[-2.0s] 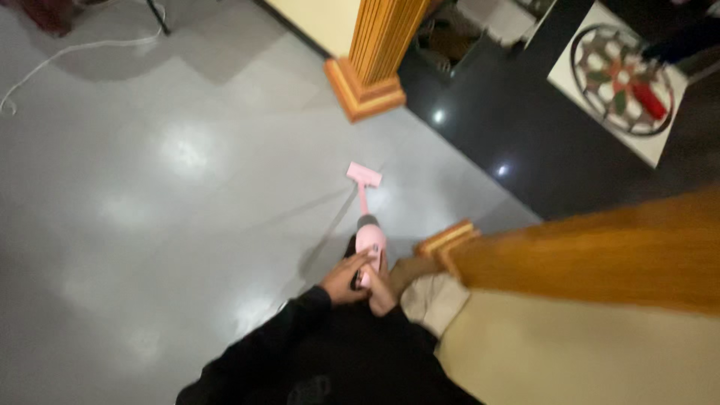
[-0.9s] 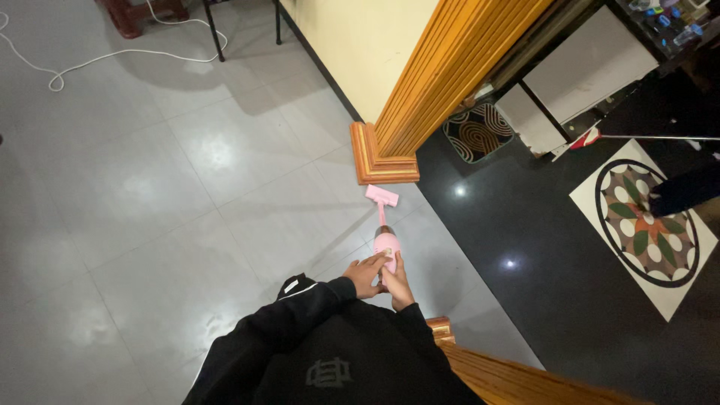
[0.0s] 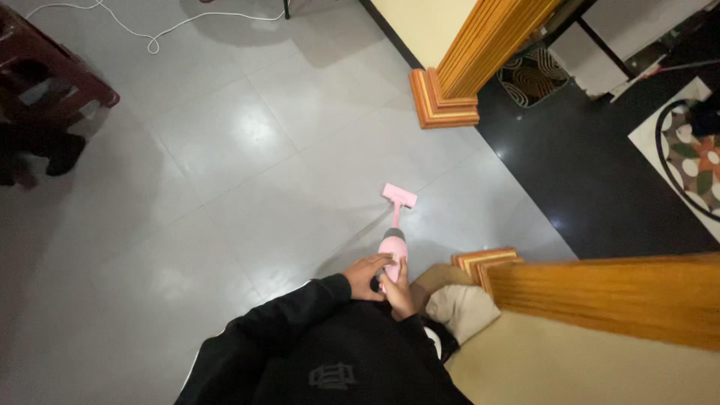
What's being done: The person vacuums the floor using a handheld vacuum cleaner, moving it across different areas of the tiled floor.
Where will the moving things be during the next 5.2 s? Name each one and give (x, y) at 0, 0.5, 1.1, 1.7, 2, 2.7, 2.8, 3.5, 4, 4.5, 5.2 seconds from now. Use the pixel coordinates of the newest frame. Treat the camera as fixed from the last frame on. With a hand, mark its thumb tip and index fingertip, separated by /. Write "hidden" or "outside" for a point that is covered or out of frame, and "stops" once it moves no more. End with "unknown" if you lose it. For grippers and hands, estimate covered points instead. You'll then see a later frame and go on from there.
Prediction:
pink handheld vacuum cleaner: (394, 239) (365, 286) (349, 284) (393, 218) (421, 176) (430, 183) (427, 188) (404, 231) (395, 293) (388, 324) (373, 247)
left hand: (383, 297)/(394, 260) (357, 350)/(377, 314) (334, 355)/(352, 312) (378, 270)/(389, 229) (420, 221)/(424, 187) (437, 232)/(435, 197) (432, 236)/(429, 199) (394, 282)/(406, 245) (374, 372)/(396, 326) (363, 403)/(391, 357) (366, 303)/(364, 261)
right hand: (382, 272)/(403, 253) (357, 321)/(374, 301) (339, 319)/(362, 303) (380, 242)/(400, 234) (416, 203)/(431, 194) (425, 203)/(438, 196) (421, 209)/(435, 202) (388, 261)/(409, 248) (379, 336)/(403, 320) (372, 366)/(395, 351) (359, 275)/(378, 256)

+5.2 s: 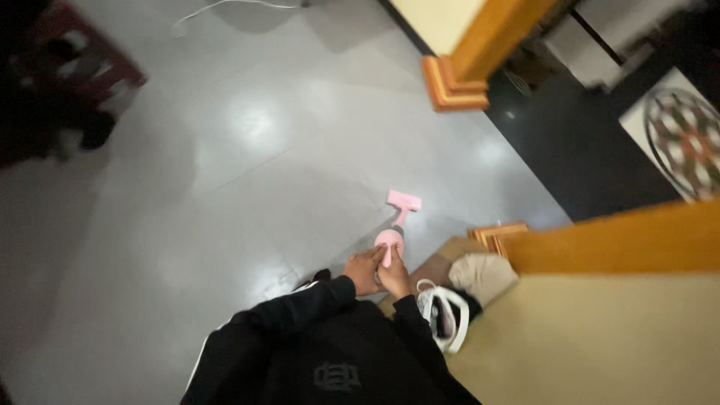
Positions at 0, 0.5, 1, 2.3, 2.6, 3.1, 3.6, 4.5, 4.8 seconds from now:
pink handheld vacuum cleaner: (393, 234) (414, 202) (438, 188) (377, 236) (364, 275) (351, 333) (363, 314) (440, 198) (467, 170)
left hand: (388, 289)/(384, 247) (414, 242)/(409, 212) (462, 226)/(442, 198) (374, 293)/(376, 252) (353, 341)/(366, 299) outside/(351, 384) (330, 386)/(359, 357) (425, 246)/(444, 213) (463, 216)/(477, 185)
right hand: (379, 262)/(397, 243) (402, 224)/(409, 204) (436, 213)/(438, 189) (365, 265)/(383, 241) (351, 308)/(373, 289) (339, 379)/(359, 364) (347, 357)/(369, 348) (432, 222)/(441, 218) (468, 188)/(474, 188)

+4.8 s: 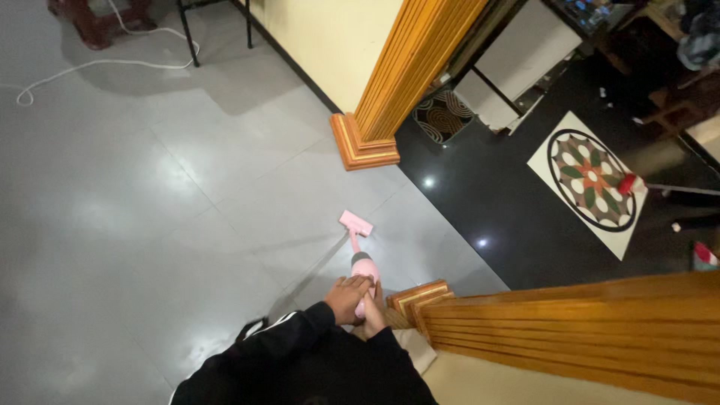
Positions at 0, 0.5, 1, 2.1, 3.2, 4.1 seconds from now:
pink handheld vacuum cleaner: (362, 262) (369, 250) (334, 307) outside outside (366, 267)
left hand: (360, 320)/(372, 282) (376, 304)/(373, 262) (304, 375)/(328, 332) outside outside (343, 320)/(362, 282)
right hand: (366, 284)/(376, 277) (361, 277)/(376, 258) (310, 344)/(337, 325) outside outside (348, 292)/(368, 286)

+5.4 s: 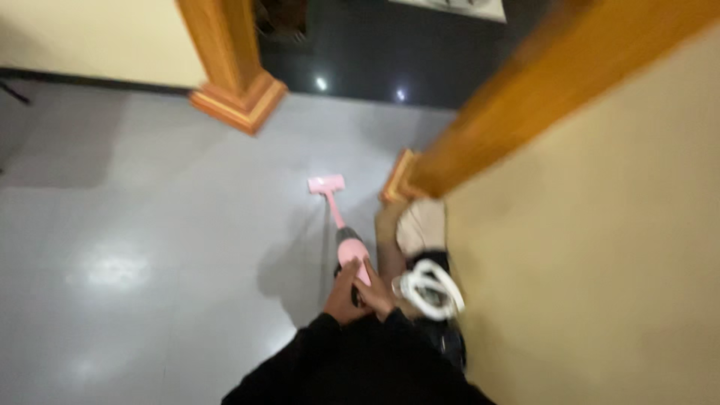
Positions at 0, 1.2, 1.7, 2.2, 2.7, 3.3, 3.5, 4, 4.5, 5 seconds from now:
pink handheld vacuum cleaner: (348, 240) outside outside outside (369, 310) (369, 220) (370, 202) (368, 147) (349, 88) (345, 69)
left hand: (374, 307)/(356, 262) outside outside outside (381, 375)/(383, 341) (389, 268)/(386, 235) (392, 251)/(388, 220) (391, 187)/(388, 154) (369, 124)/(355, 90) (385, 63)/(357, 49)
right hand: (355, 279)/(367, 258) outside outside outside (366, 350)/(377, 321) (375, 251)/(378, 222) (378, 237)/(382, 207) (380, 174)/(385, 159) (358, 123)/(359, 102) (366, 85)/(356, 86)

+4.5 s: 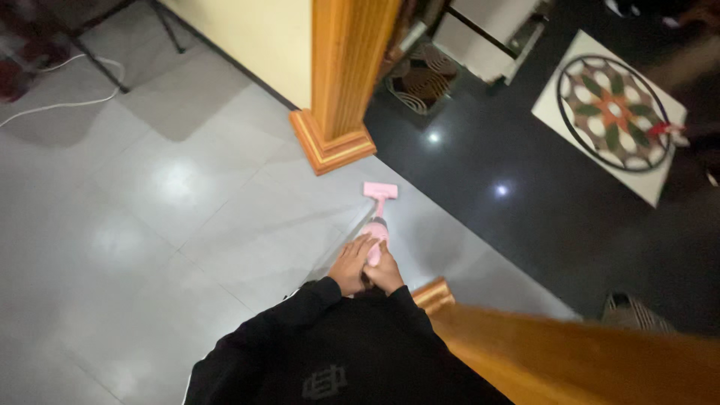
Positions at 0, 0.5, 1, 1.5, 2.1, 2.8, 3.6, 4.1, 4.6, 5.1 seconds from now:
pink handheld vacuum cleaner: (377, 225) (373, 220) (315, 293) (244, 325) (246, 268) (191, 355) outside outside outside outside
left hand: (371, 282)/(376, 239) (420, 242)/(394, 214) (375, 268)/(325, 272) (293, 263)/(248, 282) (291, 199)/(253, 221) (241, 276)/(194, 310) outside outside outside outside
right hand: (367, 264)/(384, 238) (390, 245)/(380, 236) (348, 287)/(337, 286) (280, 288)/(257, 300) (281, 228)/(255, 244) (226, 312)/(196, 331) outside outside outside outside

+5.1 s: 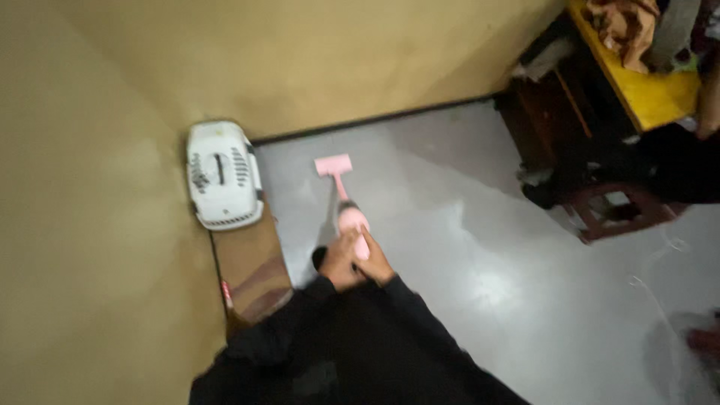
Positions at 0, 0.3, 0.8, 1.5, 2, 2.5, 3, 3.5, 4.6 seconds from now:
pink handheld vacuum cleaner: (349, 211) (351, 221) (370, 253) outside outside outside outside outside outside
left hand: (370, 271)/(358, 230) (372, 283)/(362, 236) (388, 328)/(388, 271) outside outside outside outside outside outside
right hand: (351, 261)/(362, 229) (355, 259)/(361, 228) (373, 301)/(380, 273) outside outside outside outside outside outside

